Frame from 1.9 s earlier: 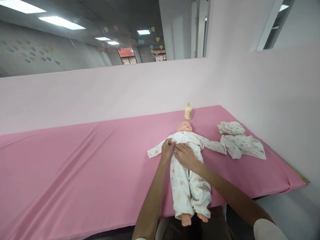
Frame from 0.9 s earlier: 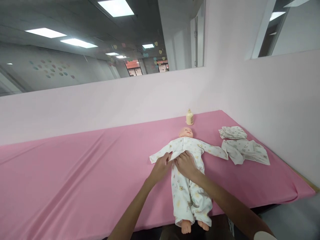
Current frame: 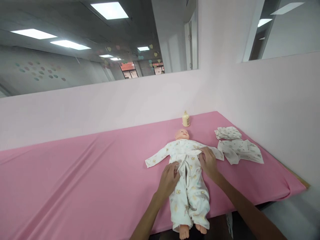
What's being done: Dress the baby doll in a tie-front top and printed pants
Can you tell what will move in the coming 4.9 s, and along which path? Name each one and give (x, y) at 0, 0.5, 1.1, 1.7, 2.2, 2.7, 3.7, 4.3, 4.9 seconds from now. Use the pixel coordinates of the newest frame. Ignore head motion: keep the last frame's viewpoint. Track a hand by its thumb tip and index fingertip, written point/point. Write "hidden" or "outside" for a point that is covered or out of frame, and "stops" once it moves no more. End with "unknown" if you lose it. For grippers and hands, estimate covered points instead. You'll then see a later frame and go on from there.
printed baby top: (184, 151) (184, 153) (184, 154) (185, 156) (184, 157) (184, 157) (184, 158) stops
left hand: (177, 172)/(180, 165) (167, 172)/(170, 166) (178, 175)/(181, 174) (169, 169)/(172, 169) (172, 150)/(177, 150) (175, 149)/(180, 151) (181, 142)/(182, 145) (178, 142)/(178, 144) (180, 148)/(179, 150)
right hand: (200, 155)/(196, 155) (205, 164)/(203, 167) (197, 171)/(193, 170) (202, 164)/(199, 166) (196, 149)/(192, 151) (194, 146)/(193, 152) (185, 139)/(186, 143) (183, 141)/(187, 144) (183, 145)/(185, 148)

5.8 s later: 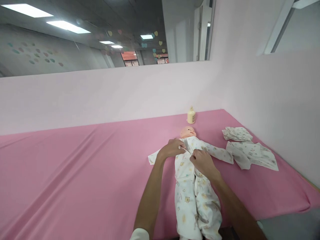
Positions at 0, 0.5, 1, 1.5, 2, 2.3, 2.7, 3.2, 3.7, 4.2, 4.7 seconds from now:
printed baby top: (190, 159) (191, 161) (189, 161) (204, 152) (169, 160) (168, 159) (168, 165) (168, 166) (208, 153) (211, 153) (217, 154)
baby doll: (193, 171) (193, 171) (193, 171) (193, 171) (190, 161) (191, 161) (193, 161) (194, 158) (192, 160) (192, 162) (188, 164)
left hand: (185, 151)/(186, 152) (189, 155)/(192, 157) (185, 149)/(189, 154) (158, 148)/(159, 149) (169, 141)/(169, 144) (164, 145)/(163, 146) (157, 156)/(156, 157) (158, 154)/(157, 155) (155, 156)/(155, 157) (167, 144)/(168, 146) (204, 151)/(206, 145)
right hand: (195, 157)/(194, 161) (195, 154)/(197, 157) (195, 153)/(196, 157) (228, 145)/(228, 146) (176, 152)/(173, 145) (177, 153)/(173, 143) (179, 150)/(176, 140) (169, 152)/(165, 150) (161, 155)/(158, 153) (229, 148)/(228, 149) (247, 144)/(244, 145)

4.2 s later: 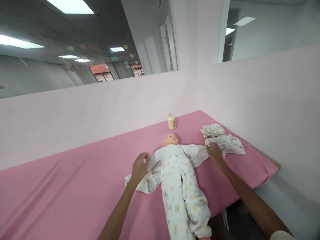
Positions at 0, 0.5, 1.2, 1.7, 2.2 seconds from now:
printed baby top: (193, 154) (198, 153) (197, 157) (201, 158) (197, 161)
left hand: (148, 156)/(150, 157) (186, 154)/(188, 148) (196, 154)/(194, 148) (195, 154)/(194, 147) (194, 151)/(193, 145)
right hand: (207, 145)/(207, 146) (220, 138)/(219, 139) (199, 153)/(200, 151) (209, 147)/(209, 149) (204, 157)/(203, 157)

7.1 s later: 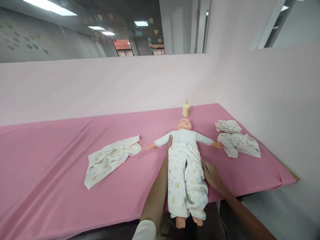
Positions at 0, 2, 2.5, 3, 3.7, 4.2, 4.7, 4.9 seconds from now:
printed baby pants: (186, 180) (187, 187) (188, 193) (187, 194) (191, 203) (197, 218) (197, 231) (203, 233)
right hand: (202, 160)/(205, 170) (204, 172)/(203, 175) (211, 200)/(206, 191) (205, 198)/(202, 179) (202, 228)/(198, 186) (201, 220)/(202, 212) (208, 238)/(205, 227) (223, 236)/(213, 210)

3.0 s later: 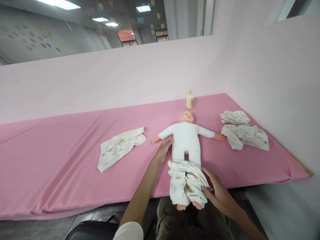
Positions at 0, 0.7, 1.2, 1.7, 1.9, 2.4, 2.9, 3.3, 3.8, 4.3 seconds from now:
printed baby pants: (187, 182) (191, 190) (195, 204) (195, 215) (199, 218) (192, 160) (196, 137) (203, 161) (193, 162) (174, 193)
left hand: (175, 139)/(178, 143) (188, 225)/(179, 179) (187, 208)/(184, 198) (189, 228)/(186, 203) outside/(181, 198) (148, 115)/(159, 104) (190, 90)/(194, 77) (176, 127)/(181, 114) (186, 161)/(190, 158) (168, 183)/(169, 165)
right hand: (204, 187)/(202, 169) (200, 213)/(198, 175) (199, 206)/(201, 199) (204, 222)/(202, 212) (217, 222)/(210, 199) (231, 151)/(213, 123) (200, 103)/(202, 85) (208, 125)/(205, 113) (217, 101)/(223, 89) (176, 189)/(172, 176)

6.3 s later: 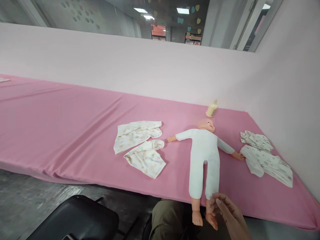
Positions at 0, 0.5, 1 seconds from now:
smartphone: hidden (74, 236) (95, 215)
right hand: (218, 198)/(211, 202) (219, 200)/(214, 201) (227, 206)/(222, 206)

